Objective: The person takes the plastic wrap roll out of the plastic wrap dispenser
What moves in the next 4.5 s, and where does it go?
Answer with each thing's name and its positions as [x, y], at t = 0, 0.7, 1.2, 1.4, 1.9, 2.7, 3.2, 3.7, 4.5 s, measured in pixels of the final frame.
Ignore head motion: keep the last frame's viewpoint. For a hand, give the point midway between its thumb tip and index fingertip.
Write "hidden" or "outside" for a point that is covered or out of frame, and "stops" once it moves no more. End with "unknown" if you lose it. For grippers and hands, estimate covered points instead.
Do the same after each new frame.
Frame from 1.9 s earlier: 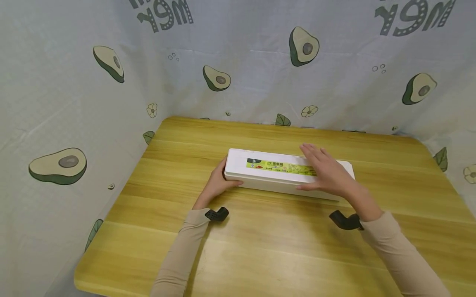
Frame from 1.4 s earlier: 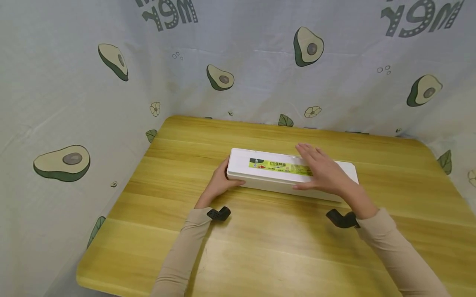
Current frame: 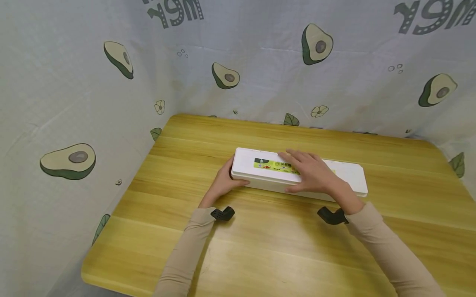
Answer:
white dispenser lid with green label: [298, 170] [300, 167] [304, 167] [306, 168] [315, 172] [331, 173] [339, 174] [350, 175] [362, 176]
right hand: [292, 172] [293, 169] [296, 169] [299, 170] [307, 171] [323, 171] [330, 171] [340, 171] [353, 171]

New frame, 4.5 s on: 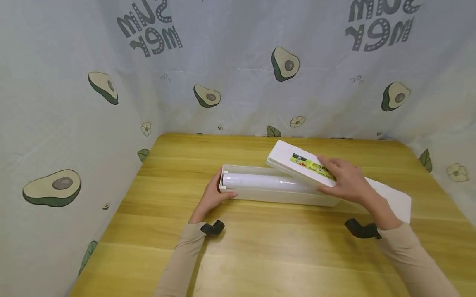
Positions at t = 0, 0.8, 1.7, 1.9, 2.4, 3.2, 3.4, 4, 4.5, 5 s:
white dispenser lid with green label: [336, 177] [350, 178] [363, 177] [365, 177] [376, 178] [389, 182] [392, 184] [402, 189] [409, 189] [413, 191]
right hand: [327, 173] [340, 172] [352, 169] [355, 169] [365, 169] [378, 171] [383, 172] [394, 174] [403, 174] [409, 176]

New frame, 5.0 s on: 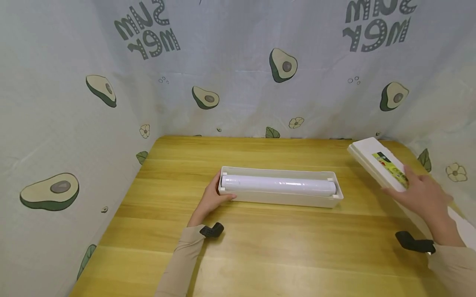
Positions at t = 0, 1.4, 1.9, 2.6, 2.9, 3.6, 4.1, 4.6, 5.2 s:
white dispenser lid with green label: [412, 191] [433, 197] [437, 198] [443, 203] stops
right hand: [408, 176] [433, 182] [439, 186] [445, 191] [446, 192] [446, 195] [446, 189] [435, 184] [427, 179]

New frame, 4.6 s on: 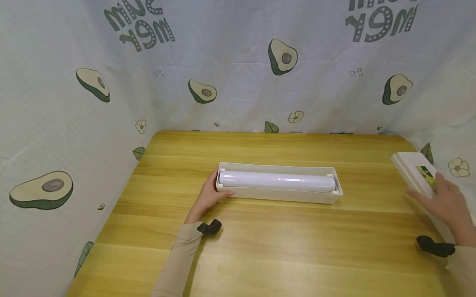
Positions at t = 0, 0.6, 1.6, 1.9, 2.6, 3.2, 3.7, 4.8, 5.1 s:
right hand: [438, 181] [430, 175] [410, 170] [402, 169] [387, 167] [379, 167] [373, 167] [362, 166] [357, 167]

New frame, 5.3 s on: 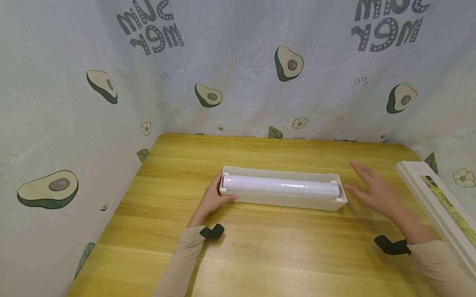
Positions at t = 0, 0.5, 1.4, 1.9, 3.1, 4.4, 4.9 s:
right hand: [358, 174] [353, 174] [341, 176] [337, 177] [320, 184] [306, 186] [303, 188]

